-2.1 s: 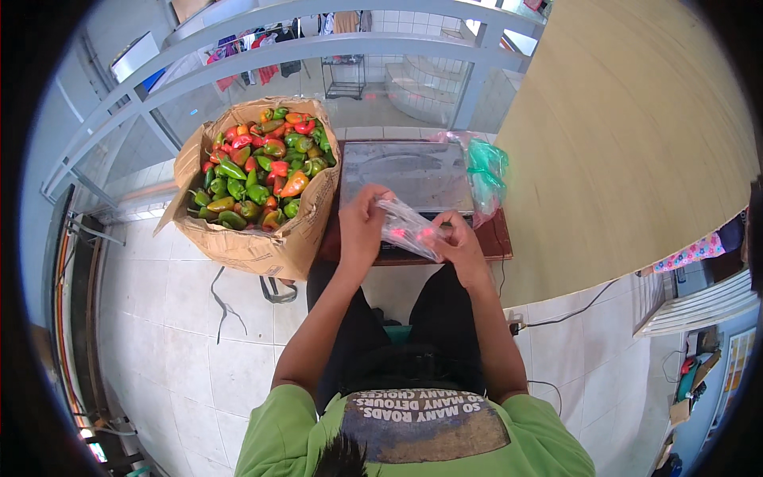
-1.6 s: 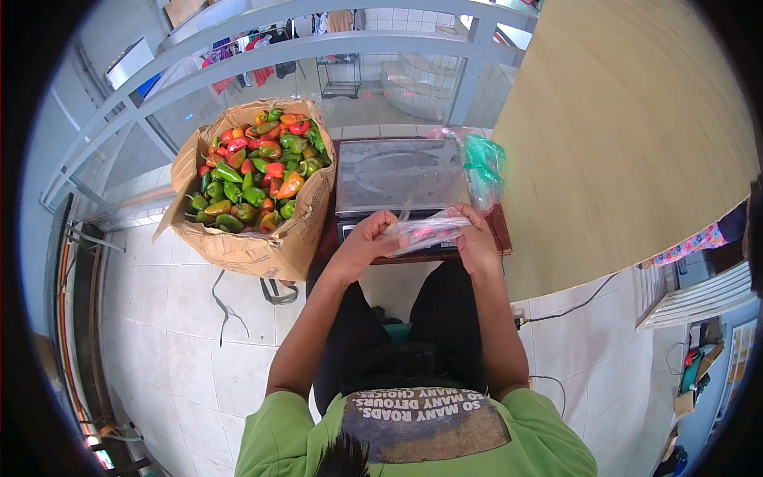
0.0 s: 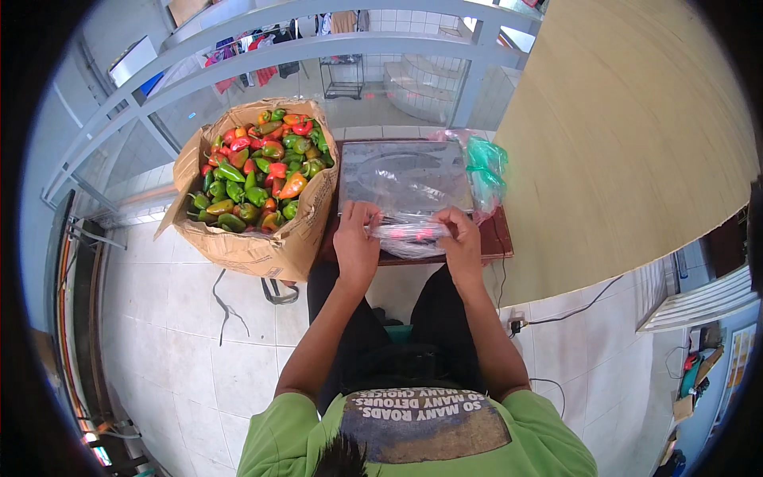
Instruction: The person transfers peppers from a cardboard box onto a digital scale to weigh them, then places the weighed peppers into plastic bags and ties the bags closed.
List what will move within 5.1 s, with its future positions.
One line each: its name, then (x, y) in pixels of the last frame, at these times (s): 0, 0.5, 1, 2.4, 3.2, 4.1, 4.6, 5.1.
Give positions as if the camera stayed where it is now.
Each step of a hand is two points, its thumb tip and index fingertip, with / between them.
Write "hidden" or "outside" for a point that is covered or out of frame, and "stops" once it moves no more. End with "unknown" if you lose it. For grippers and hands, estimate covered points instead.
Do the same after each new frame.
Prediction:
clear plastic bag: (409, 231) (404, 230) (403, 229) (468, 260) (474, 260) (495, 262) stops
left hand: (374, 224)/(376, 214) (379, 223)/(374, 212) (374, 225)/(369, 217) (282, 151)/(274, 139) (296, 171)/(291, 153) (321, 146)/(319, 121) (421, 182)/(433, 178) (394, 169)/(417, 156)
right hand: (439, 235)/(436, 219) (435, 240)/(443, 230) (445, 224)/(446, 215) (498, 258)/(498, 248) (505, 259)/(505, 250) (522, 256)/(525, 252) stops

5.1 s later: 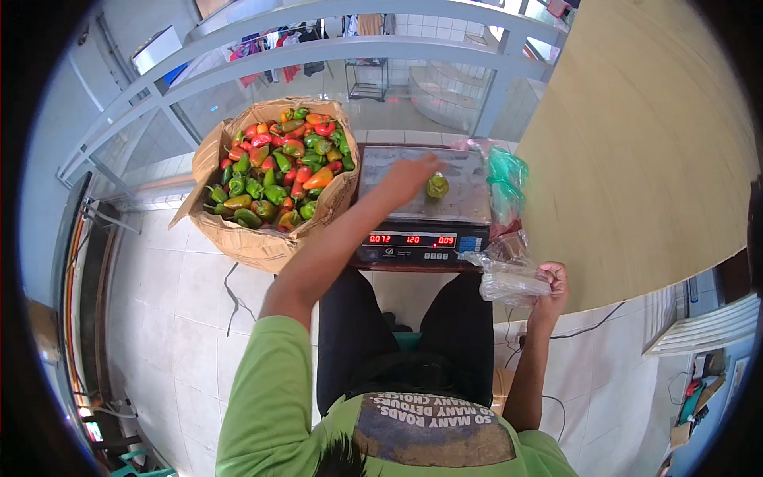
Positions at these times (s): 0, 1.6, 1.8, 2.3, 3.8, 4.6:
clear plastic bag: (513, 275) (520, 276) (517, 275) (525, 278) (529, 278) (522, 274)
left hand: (415, 176)/(439, 164) (392, 167)/(387, 164) (392, 178)/(385, 175) (359, 144)/(360, 132) (354, 149)/(357, 145) (323, 170)/(308, 152)
right hand: (541, 270)/(543, 268) (549, 269)/(550, 268) (547, 270)/(549, 267) (554, 274)/(557, 270) stops

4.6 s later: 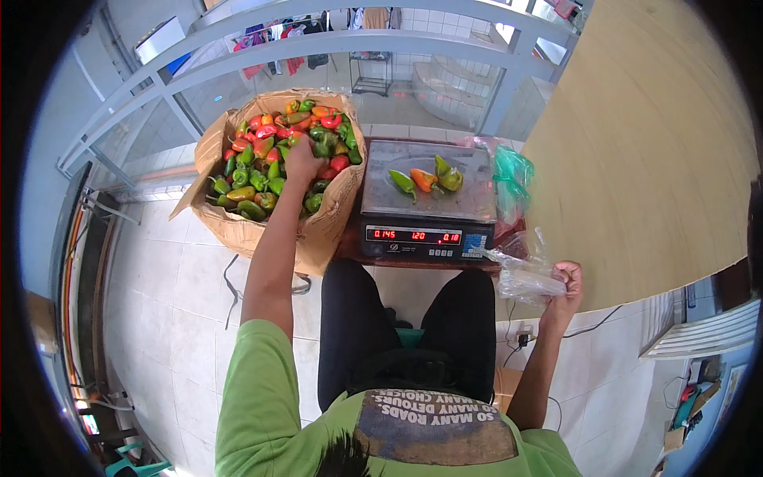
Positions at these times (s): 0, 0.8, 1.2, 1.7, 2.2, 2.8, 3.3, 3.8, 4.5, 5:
clear plastic bag: (527, 273) (530, 277) (498, 279) (467, 276) (462, 294) (466, 292) (472, 292) (476, 290) stops
short green pepper: hidden (402, 184) (403, 186) (403, 186) (403, 186) (402, 187) (401, 177) (391, 147) hidden hidden
red-green mottled pepper: hidden hidden hidden (305, 180) (305, 180) (305, 180) (305, 180) (305, 180) (305, 180) (380, 171)
left hand: (329, 163)/(314, 144) (395, 202)/(406, 179) (423, 218)/(426, 192) (444, 293)/(453, 262) (443, 314)/(445, 293) (411, 196)/(400, 177) (405, 185)/(390, 172) (393, 159)/(382, 140) (307, 187)/(307, 165) (384, 178)/(388, 154)
right hand: (556, 269)/(560, 267) (556, 274)/(561, 270) (531, 270)/(535, 267) (492, 264)/(496, 261) (483, 279)/(484, 274) (498, 280)/(498, 271) (503, 277)/(504, 273) (504, 276)/(509, 271) (502, 277)/(506, 268) (502, 271)/(505, 266)

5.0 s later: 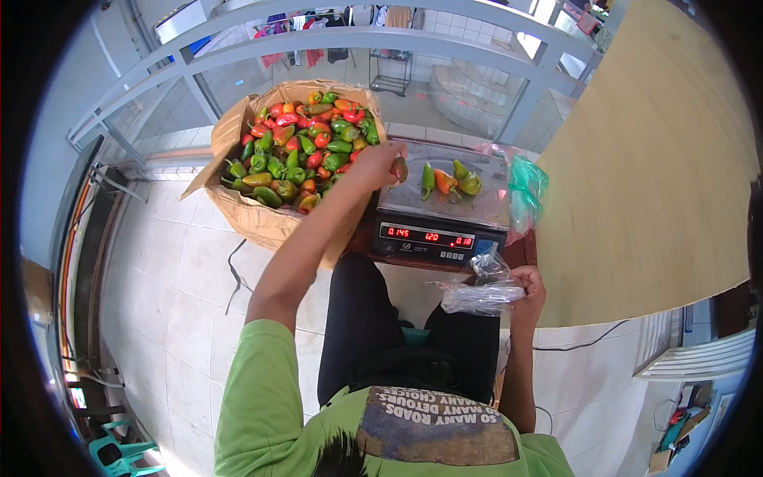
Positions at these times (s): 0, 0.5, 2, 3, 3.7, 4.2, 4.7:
clear plastic bag: (482, 290) (487, 294) (418, 251) (424, 251) (412, 252) (394, 252) (396, 252)
pair of olive-green peppers: (467, 180) (467, 180) (467, 178) (441, 249) (411, 258) (384, 262) (389, 261)
orange pepper: (445, 181) (445, 181) (445, 181) (445, 181) (445, 181) (442, 179) (462, 183)
red-green mottled pepper: (399, 169) (416, 177) stops
left hand: (402, 177)/(408, 153) (413, 188)/(411, 166) (398, 248)/(395, 248) (410, 234)/(412, 226) (400, 238)/(401, 243) (371, 239)/(371, 243) (376, 236)/(375, 240)
right hand: (511, 278)/(514, 273) (515, 285)/(519, 278) (466, 191)/(470, 170) (457, 261)/(443, 238) (408, 256)/(411, 233) (441, 187)/(437, 169) (460, 193)/(467, 176)

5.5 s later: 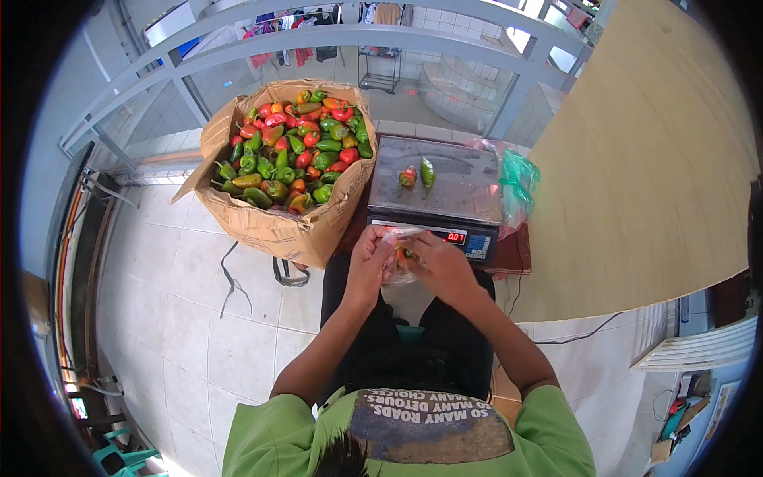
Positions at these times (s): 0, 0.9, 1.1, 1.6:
orange pepper: (404, 254) (383, 254) (386, 255) hidden
slender green pepper: (427, 173) (429, 168) (432, 168) (444, 169)
red-green mottled pepper: (408, 178) (417, 186) (424, 186) (433, 186)
left hand: (392, 235)/(389, 239) (368, 231)/(367, 235) (371, 228)/(371, 233) unknown
right hand: (414, 258)/(414, 239) (416, 193)/(415, 176) (424, 193)/(422, 176) (433, 195)/(432, 175)

